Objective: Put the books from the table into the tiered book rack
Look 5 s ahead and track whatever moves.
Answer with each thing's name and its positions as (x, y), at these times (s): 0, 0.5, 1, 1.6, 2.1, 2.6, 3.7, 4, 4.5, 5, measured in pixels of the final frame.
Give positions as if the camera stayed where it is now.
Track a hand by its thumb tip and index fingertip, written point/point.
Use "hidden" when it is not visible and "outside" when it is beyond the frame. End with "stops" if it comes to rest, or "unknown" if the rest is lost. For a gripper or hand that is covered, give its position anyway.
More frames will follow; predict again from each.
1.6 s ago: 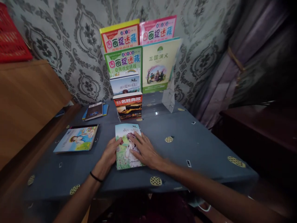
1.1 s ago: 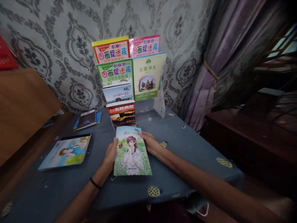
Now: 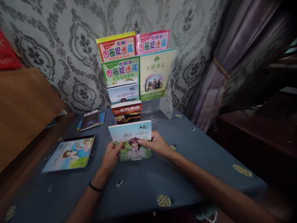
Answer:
green-backed book with girl in white: (133, 144) (133, 144) (133, 144) (135, 141) (140, 138) (138, 142) (143, 172) (143, 172) (143, 172) (145, 169)
left hand: (123, 141)/(124, 140) (126, 145)/(126, 143) (126, 146)/(128, 142) (137, 161)/(134, 151) (138, 159)/(138, 152) (129, 146)/(131, 142) (125, 167)/(136, 161) (121, 167)/(123, 147) (124, 166)/(131, 156) (126, 166)/(132, 156)
right hand: (137, 141)/(134, 139) (116, 131)/(113, 126) (139, 139)/(138, 121) (143, 146)/(139, 144) (150, 139)/(142, 137) (150, 140)/(141, 142) (159, 164)/(147, 165) (131, 181)/(119, 173) (150, 170)/(141, 155) (172, 208)/(155, 181)

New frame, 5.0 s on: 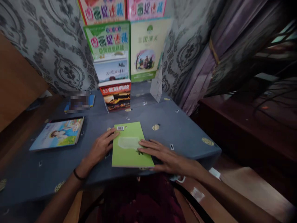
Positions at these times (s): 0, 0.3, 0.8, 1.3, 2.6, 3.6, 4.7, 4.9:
green-backed book with girl in white: (131, 144) (140, 129) (135, 123) (139, 103) (152, 63) (150, 77) (150, 75) (152, 75)
left hand: (115, 143)/(120, 135) (122, 131)/(126, 131) (126, 126)/(123, 131) (129, 105)/(127, 103) (139, 62)/(140, 58) (137, 72)/(135, 67) (143, 71)/(141, 73) (143, 61)/(143, 60)
right hand: (151, 170)/(139, 151) (152, 134)/(143, 126) (149, 125)/(144, 124) (152, 104)/(148, 101) (160, 68)/(160, 65) (162, 68)/(164, 60) (163, 68)/(160, 71) (164, 67)/(162, 70)

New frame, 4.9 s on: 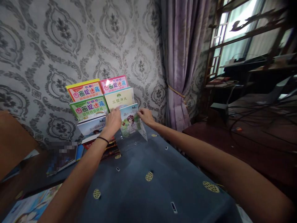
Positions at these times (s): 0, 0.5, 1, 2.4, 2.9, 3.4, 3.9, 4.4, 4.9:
left hand: (118, 115)/(118, 112) (117, 112)/(118, 112) (118, 110)/(119, 109) (118, 111)/(119, 109) (115, 112)/(118, 110) (115, 111)/(119, 109) (117, 112)/(120, 109) (119, 116)/(121, 112) (116, 133)/(121, 127)
right hand: (138, 112)/(138, 114) (136, 110)/(136, 112) (136, 110)/(134, 111) (136, 111)/(136, 109) (136, 111)/(137, 110) (136, 112)/(137, 111) (137, 113)/(138, 111) (138, 115)/(140, 113) (139, 123)/(142, 119)

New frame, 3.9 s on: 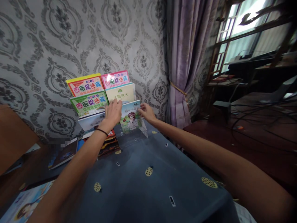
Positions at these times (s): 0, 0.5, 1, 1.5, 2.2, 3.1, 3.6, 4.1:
blue book with girl in straw hat: (28, 203) (28, 203) (28, 203) (15, 214) (20, 219) (75, 218) (84, 216) (83, 222)
left hand: (118, 108)/(121, 105) (120, 112)/(122, 108) (117, 129)/(122, 123) (72, 181)/(73, 173) (47, 212)/(49, 196) outside/(101, 210) outside outside/(117, 214)
right hand: (138, 109)/(139, 107) (140, 111)/(141, 109) (140, 119)/(143, 115) (131, 151)/(134, 147) (131, 156)/(133, 154) (131, 160)/(131, 160) outside (83, 203)/(83, 185)

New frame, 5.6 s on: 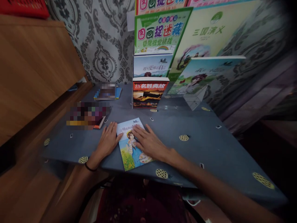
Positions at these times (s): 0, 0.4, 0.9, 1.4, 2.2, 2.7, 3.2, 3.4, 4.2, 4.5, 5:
blue book with girl in straw hat: (134, 144) (135, 142) (135, 143) (132, 139) (128, 140) (129, 138) (128, 138) (127, 139) (130, 140) stops
left hand: (121, 133)/(118, 124) (121, 133)/(118, 124) (122, 136)/(121, 129) (134, 126)/(137, 119) (143, 135)/(141, 128) (146, 145)/(143, 131) (143, 146)/(141, 132) (132, 135)/(134, 127) (125, 129)/(130, 125) stops
right hand: (133, 142)/(130, 132) (134, 177)/(122, 170) (148, 161)/(141, 147) (146, 155)/(139, 150) (153, 131)/(150, 131) (153, 132)/(150, 131) (149, 136)/(145, 131) (141, 130)/(136, 125) (148, 148)/(141, 136) (124, 174)/(117, 159) (124, 186)/(116, 176)

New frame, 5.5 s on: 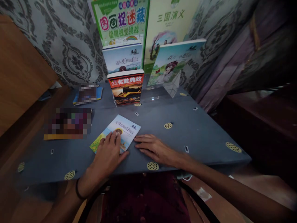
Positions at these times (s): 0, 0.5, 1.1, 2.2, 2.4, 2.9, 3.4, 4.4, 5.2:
blue book with girl in straw hat: (115, 138) (116, 137) (116, 137) (122, 141) (121, 143) (122, 143) (124, 142) (125, 139) (134, 134)
left hand: (127, 149)/(122, 133) (125, 146)/(123, 135) (123, 145)/(124, 135) (110, 135)/(111, 130) (128, 142)/(130, 128) (125, 123)/(125, 114) (116, 150)/(116, 134) (112, 135)/(115, 130) (139, 129)/(126, 110)
right hand: (140, 151)/(133, 149) (140, 143)/(133, 141) (139, 143)/(132, 141) (132, 127)/(136, 116) (131, 129)/(133, 118) (133, 127)/(133, 121) (133, 127)/(134, 119) (135, 123)/(136, 116) (135, 116)/(122, 122)

